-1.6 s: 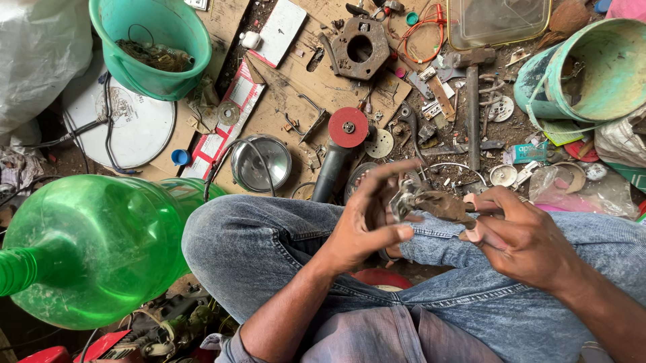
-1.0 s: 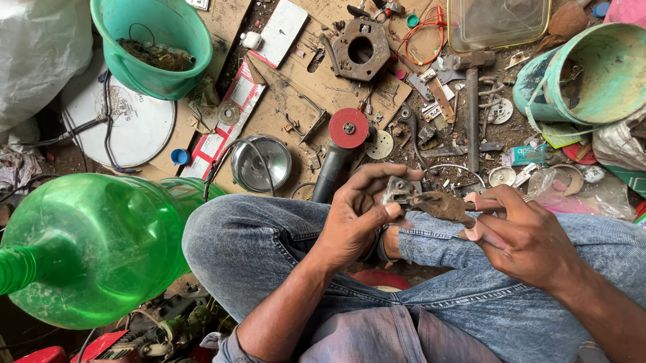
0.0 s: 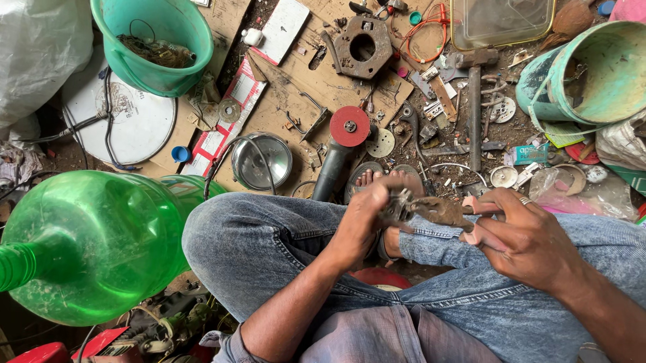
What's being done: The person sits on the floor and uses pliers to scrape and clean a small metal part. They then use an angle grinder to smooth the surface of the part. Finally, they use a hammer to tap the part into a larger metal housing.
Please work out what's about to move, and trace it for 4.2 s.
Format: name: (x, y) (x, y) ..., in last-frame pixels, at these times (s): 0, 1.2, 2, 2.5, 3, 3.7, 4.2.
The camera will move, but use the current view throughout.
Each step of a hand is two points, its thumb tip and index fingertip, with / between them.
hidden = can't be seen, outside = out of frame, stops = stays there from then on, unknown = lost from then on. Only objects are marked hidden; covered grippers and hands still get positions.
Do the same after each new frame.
pliers with pink handles: (460, 215) (465, 205) (485, 198) (484, 210) (472, 218) (470, 209) (461, 212)
small grey metal switch part: (397, 206) (394, 196) (432, 226) (423, 218) (423, 224) stops
left hand: (379, 190)/(412, 188) (376, 184)/(395, 170) (437, 247)/(432, 222) (427, 233)/(419, 208) (423, 228)/(423, 208) (425, 224)/(429, 206) (415, 216)/(426, 206)
right hand: (475, 239)/(475, 230) (478, 228)/(466, 214) (450, 229)/(459, 217) (448, 228)/(461, 210) (453, 226)/(460, 208) stops

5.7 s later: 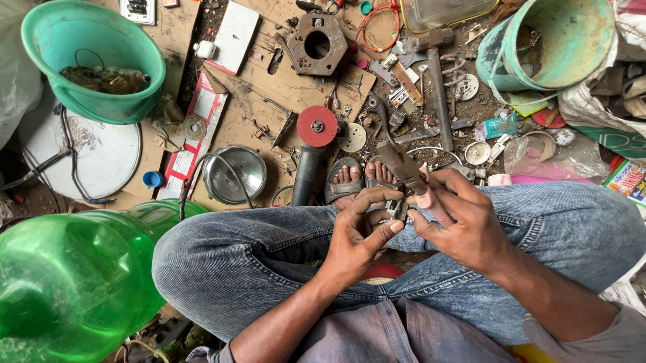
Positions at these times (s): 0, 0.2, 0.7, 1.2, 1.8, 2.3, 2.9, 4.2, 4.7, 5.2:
pliers with pink handles: (417, 185) (404, 189) (426, 178) (415, 190) outside (604, 248) outside (512, 261) (512, 261) hidden
left hand: (402, 225)/(400, 196) (404, 226)/(400, 201) (383, 203)/(394, 180) (385, 199)/(384, 193) (362, 181)/(365, 179) (364, 171)/(364, 167) (361, 180)/(358, 171) (370, 153)/(363, 142) (345, 171)/(339, 160) (358, 195)/(352, 186)
right hand: (413, 217)/(417, 195) (414, 212)/(417, 193) (421, 205)/(422, 182) (409, 230)/(414, 196) (623, 190)/(644, 180) (580, 241)/(584, 237) outside (632, 281)/outside outside (612, 228)/(627, 232)

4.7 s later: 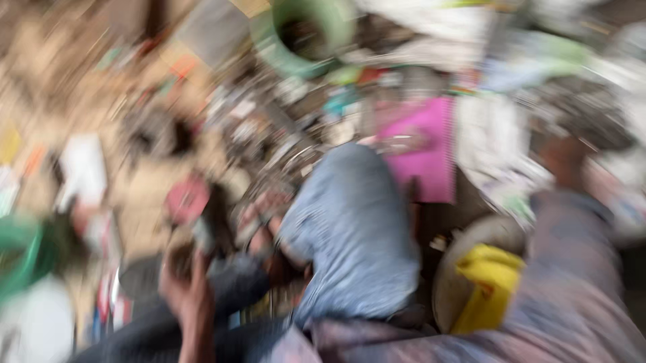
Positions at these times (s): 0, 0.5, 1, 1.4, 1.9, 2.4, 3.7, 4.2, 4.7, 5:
round brownish part with holes: hidden hidden hidden (556, 121) (293, 288) (217, 320) (181, 341) (164, 338) (162, 332) (153, 341)
black-handled screwdriver: hidden (292, 203) (292, 203) (292, 203) hidden hidden (190, 214) outside (117, 356) (115, 362)
left hand: (201, 250)/(193, 243) (211, 267)/(204, 262) (212, 275)/(205, 269) (237, 269)/(234, 259) (234, 307)/(284, 266) (178, 307)/(221, 302) (151, 324)/(182, 322) (139, 318)/(164, 321) (132, 321)/(170, 317) (126, 335)/(156, 326)
right hand: (520, 116)/(527, 114) (471, 115)/(484, 110) (476, 138)/(502, 130) (507, 132)/(535, 118) (341, 284)/(318, 284) (219, 59)/(207, 49) (233, 189)/(230, 174) (223, 319)/(192, 305) (222, 316)/(196, 303) (211, 322)/(200, 304)

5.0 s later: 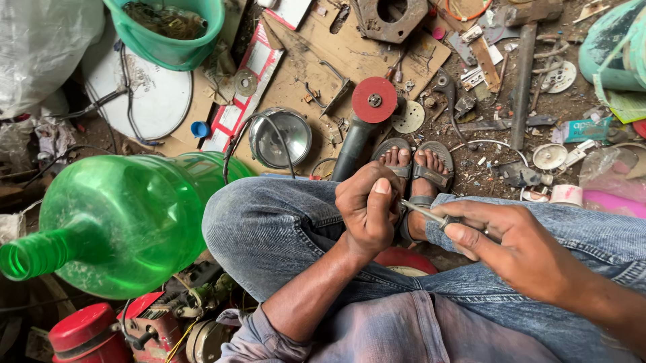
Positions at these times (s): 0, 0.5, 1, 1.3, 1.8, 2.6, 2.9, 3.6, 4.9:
round brownish part with holes: (393, 205) (394, 203) (397, 202) (392, 199) (384, 191) (437, 183) (437, 188) (441, 186) (388, 200)
black-handled screwdriver: (446, 221) (437, 219) (445, 222) (440, 219) (444, 211) (477, 188) (473, 183) (475, 184) (438, 211)
left hand: (382, 179)/(394, 191) (382, 179)/(391, 197) (386, 181)/(395, 194) (383, 179)/(393, 194) (367, 176)/(391, 182) (439, 205)/(438, 159) (446, 211)/(438, 159) (442, 215)/(437, 157) (365, 157)/(402, 182)
right hand: (450, 236)/(436, 207) (451, 247)/(432, 211) (443, 230)/(430, 207) (453, 239)/(430, 207) (441, 224)/(430, 195) (451, 212)/(456, 171) (458, 208)/(451, 170) (449, 216)/(452, 170) (444, 233)/(427, 202)

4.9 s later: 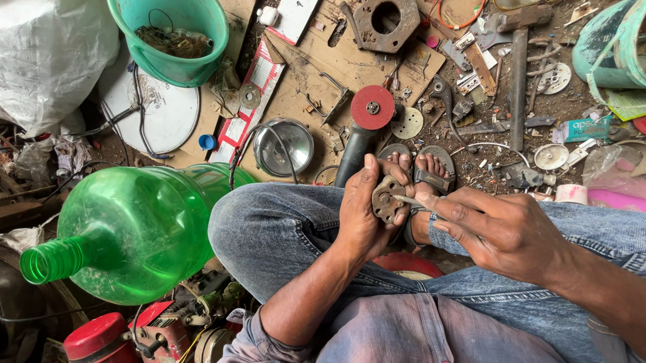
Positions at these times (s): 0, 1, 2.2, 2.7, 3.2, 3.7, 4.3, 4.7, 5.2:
round brownish part with holes: (388, 199) (379, 210) (369, 228) (364, 230) (356, 231) (354, 232) (356, 227) (376, 222) (369, 218)
black-handled screwdriver: (439, 211) (432, 221) (422, 242) (422, 245) (414, 242) (406, 238) (406, 233) (495, 131) (489, 131)
left hand: (364, 158)/(401, 181) (366, 178)/(381, 196) (361, 198)/(366, 216) (361, 202)/(362, 220) (353, 200)/(353, 219) (350, 202)/(349, 219) (349, 199)/(354, 212) (361, 187)/(374, 201) (347, 186)/(370, 209)
right hand: (444, 231)/(425, 200) (442, 242)/(417, 214) (426, 262)/(404, 227) (404, 248)/(388, 226) (405, 254)/(384, 227) (403, 250)/(380, 228) (426, 242)/(394, 220) (493, 139)/(494, 122) (488, 101)/(499, 96)

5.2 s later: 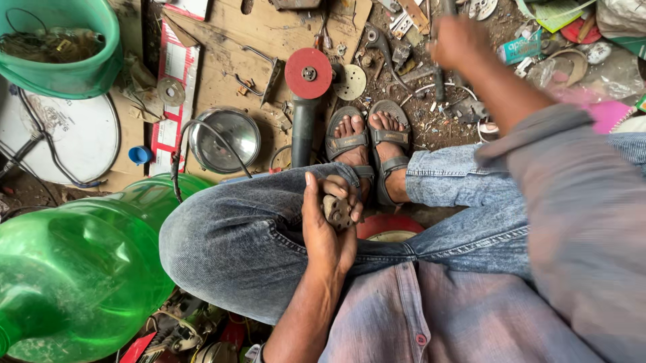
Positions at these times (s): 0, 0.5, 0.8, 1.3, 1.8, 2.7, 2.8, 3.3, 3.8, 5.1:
pliers with pink handles: hidden (559, 208) (541, 199) hidden hidden (410, 198) (410, 198) (413, 200) (415, 203) (432, 179)
round brownish part with holes: (336, 205) (315, 198) (321, 200) (386, 177) (366, 193) (341, 170) (341, 170) (352, 180) (360, 177) (333, 177)
left hand: (305, 177)/(335, 195) (286, 173)/(319, 172) (298, 166)/(322, 185) (367, 150)/(384, 158) (346, 156)/(372, 175) (315, 164)/(342, 163) (321, 166)/(343, 163) (337, 171)/(351, 166) (341, 174)/(361, 172) (305, 156)/(339, 160)
right hand: (430, 48)/(440, 39) (574, 78)/(574, 61) (509, 165)/(518, 166) (548, 177)/(586, 149) (613, 221)/(594, 169) (443, 232)/(416, 226) (439, 234)/(416, 232) (437, 232)/(430, 229) (435, 237)/(421, 233) (448, 206)/(444, 166)

